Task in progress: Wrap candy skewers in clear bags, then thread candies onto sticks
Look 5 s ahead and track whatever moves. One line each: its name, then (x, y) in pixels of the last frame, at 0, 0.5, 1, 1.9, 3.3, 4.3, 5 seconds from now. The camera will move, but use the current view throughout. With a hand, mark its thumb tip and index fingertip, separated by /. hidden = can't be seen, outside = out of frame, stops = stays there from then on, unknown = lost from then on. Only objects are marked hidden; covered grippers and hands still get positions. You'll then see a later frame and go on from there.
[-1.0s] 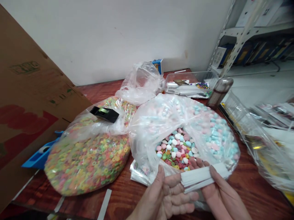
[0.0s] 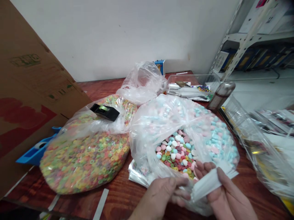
bundle of white sticks: (212, 182) (201, 172) (201, 177) (195, 178) (199, 169) (177, 172) (183, 174)
left hand: (174, 176)/(190, 184) (181, 182)/(181, 177) (169, 167)/(183, 177) (174, 173)/(178, 174) (189, 181)/(193, 178) (167, 174)/(174, 165) (177, 170)/(177, 170)
right hand: (217, 166)/(207, 160) (205, 161)/(199, 158) (204, 161)/(197, 159) (198, 162)/(190, 158) (192, 166)/(184, 159) (190, 177)/(186, 180) (195, 187)/(187, 175)

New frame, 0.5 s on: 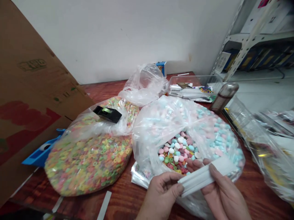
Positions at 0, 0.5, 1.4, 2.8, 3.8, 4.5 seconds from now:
bundle of white sticks: (206, 176) (206, 180) (200, 181) (204, 173) (180, 175) (187, 177)
left hand: (186, 186)/(185, 180) (172, 170)/(187, 181) (178, 176)/(182, 177) (194, 185)/(198, 182) (170, 177)/(178, 168) (180, 173)/(180, 173)
right hand: (210, 164)/(203, 161) (208, 164)/(201, 162) (202, 165)/(194, 160) (197, 169)/(188, 161) (194, 180)/(190, 184) (199, 191)/(191, 178)

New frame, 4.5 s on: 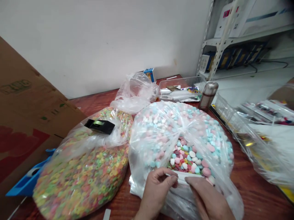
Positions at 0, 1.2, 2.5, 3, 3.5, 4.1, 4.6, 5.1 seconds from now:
bundle of white sticks: (183, 178) (193, 175) stops
white skewer stick: hidden (199, 158) (180, 166) (181, 168) (181, 169) (196, 170) (200, 172) (200, 169)
pink and white marshmallow: hidden (176, 159) (172, 157) (174, 159) (178, 164) (194, 166) (197, 168) (197, 166)
left hand: (176, 176)/(177, 176) (177, 161)/(179, 155) (175, 158)/(172, 150) (179, 162)/(177, 152) (180, 169)/(181, 159) (180, 161)/(185, 158) (183, 159)/(188, 156) (184, 156)/(189, 154)
right hand: (196, 190)/(187, 179) (188, 156)/(186, 160) (196, 186)/(184, 170) (196, 187)/(184, 170) (190, 182)/(180, 170) (207, 177)/(201, 179) (204, 176)/(202, 180) (206, 174)/(206, 181)

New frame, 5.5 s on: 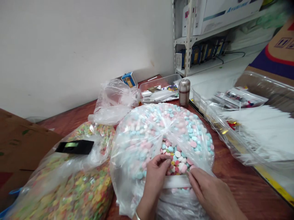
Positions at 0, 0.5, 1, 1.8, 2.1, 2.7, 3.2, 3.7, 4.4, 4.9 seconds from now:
white skewer stick: (186, 170) (183, 172) (178, 174) (181, 153) (180, 151) (188, 157) (188, 157) (178, 166) (175, 167) (174, 166)
pink and white marshmallow: (183, 167) (180, 168) (175, 171) (179, 151) (177, 148) (185, 153) (184, 150) (181, 170) (178, 172) (173, 165)
red candy ring: hidden (172, 163) (169, 167) (176, 148) (175, 145) (183, 149) (182, 146) (178, 165) (174, 167) (171, 162)
blue and white marshmallow: hidden hidden hidden hidden hidden (179, 157) (178, 160) (165, 155) (168, 155) (169, 159)
left hand: (170, 159)/(172, 159) (172, 162)/(171, 162) (165, 161)/(169, 160) (169, 156)/(174, 150) (170, 151)/(173, 146) (176, 154)/(178, 151) (178, 160)/(179, 154) (168, 157)/(167, 151) (170, 159)/(169, 151) (169, 165)/(171, 156)
right hand: (190, 174)/(192, 183) (187, 176)/(188, 184) (185, 181)/(178, 179) (181, 159)/(178, 158) (179, 154)/(176, 153) (182, 162)/(178, 159) (180, 161)/(178, 158) (184, 179)/(184, 186) (180, 175)/(176, 188) (174, 168)/(171, 176)

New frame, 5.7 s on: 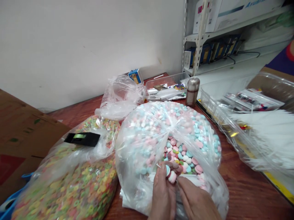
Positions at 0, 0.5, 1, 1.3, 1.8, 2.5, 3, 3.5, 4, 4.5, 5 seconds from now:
white skewer stick: (171, 176) (184, 152) (184, 160) (184, 169) (181, 168) (176, 169) (191, 149) (191, 145) (180, 144) (187, 150) (185, 151)
pink and white marshmallow: (172, 177) (184, 151) (184, 161) (186, 171) (182, 170) (177, 172) (193, 151) (193, 146) (182, 145) (187, 151) (185, 150)
red candy ring: (170, 174) (181, 148) (181, 157) (181, 168) (179, 165) (175, 169) (190, 147) (190, 143) (178, 143) (185, 146) (183, 146)
blue and white marshmallow: (167, 170) (178, 144) (178, 152) (177, 162) (175, 161) (173, 166) (188, 144) (186, 139) (175, 140) (182, 142) (181, 141)
red candy ring: hidden hidden hidden (168, 158) (170, 156) (170, 162) (184, 141) (183, 136) (172, 137) (179, 138) (178, 137)
left hand: (162, 164)/(172, 166) (159, 162)/(161, 159) (167, 156)/(170, 153) (167, 156)/(167, 153) (171, 159)/(171, 155) (169, 158)/(178, 162) (183, 160)/(188, 155) (176, 158)/(179, 158) (174, 161)/(179, 153) (183, 161)/(184, 154) (186, 162)/(183, 156)
right hand: (180, 186)/(174, 189) (185, 158)/(187, 165) (187, 167)/(188, 176) (190, 180)/(190, 187) (186, 176)/(183, 184) (181, 178)/(173, 179) (193, 158)/(191, 157) (195, 155)/(193, 160) (187, 151)/(184, 149) (181, 159)/(181, 158) (181, 160)/(179, 155)

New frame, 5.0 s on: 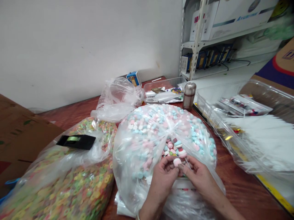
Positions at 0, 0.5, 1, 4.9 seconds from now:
white skewer stick: (183, 155) (181, 162) (179, 172) outside
pink and white marshmallow: (182, 154) (183, 165) (183, 177) outside
red candy ring: (181, 150) (179, 160) (179, 173) outside
blue and white marshmallow: (178, 145) (176, 155) (175, 167) outside
red candy ring: (175, 141) (172, 151) (171, 162) outside
pink and white marshmallow: (177, 162) (168, 158) (165, 156) (35, 216)
left hand: (183, 166)/(180, 159) (172, 159)/(169, 157) (169, 158)/(166, 154) (86, 192)/(74, 184)
right hand: (179, 164)/(177, 158) (186, 173)/(184, 179) (186, 189)/(187, 197) (176, 183)/(172, 182)

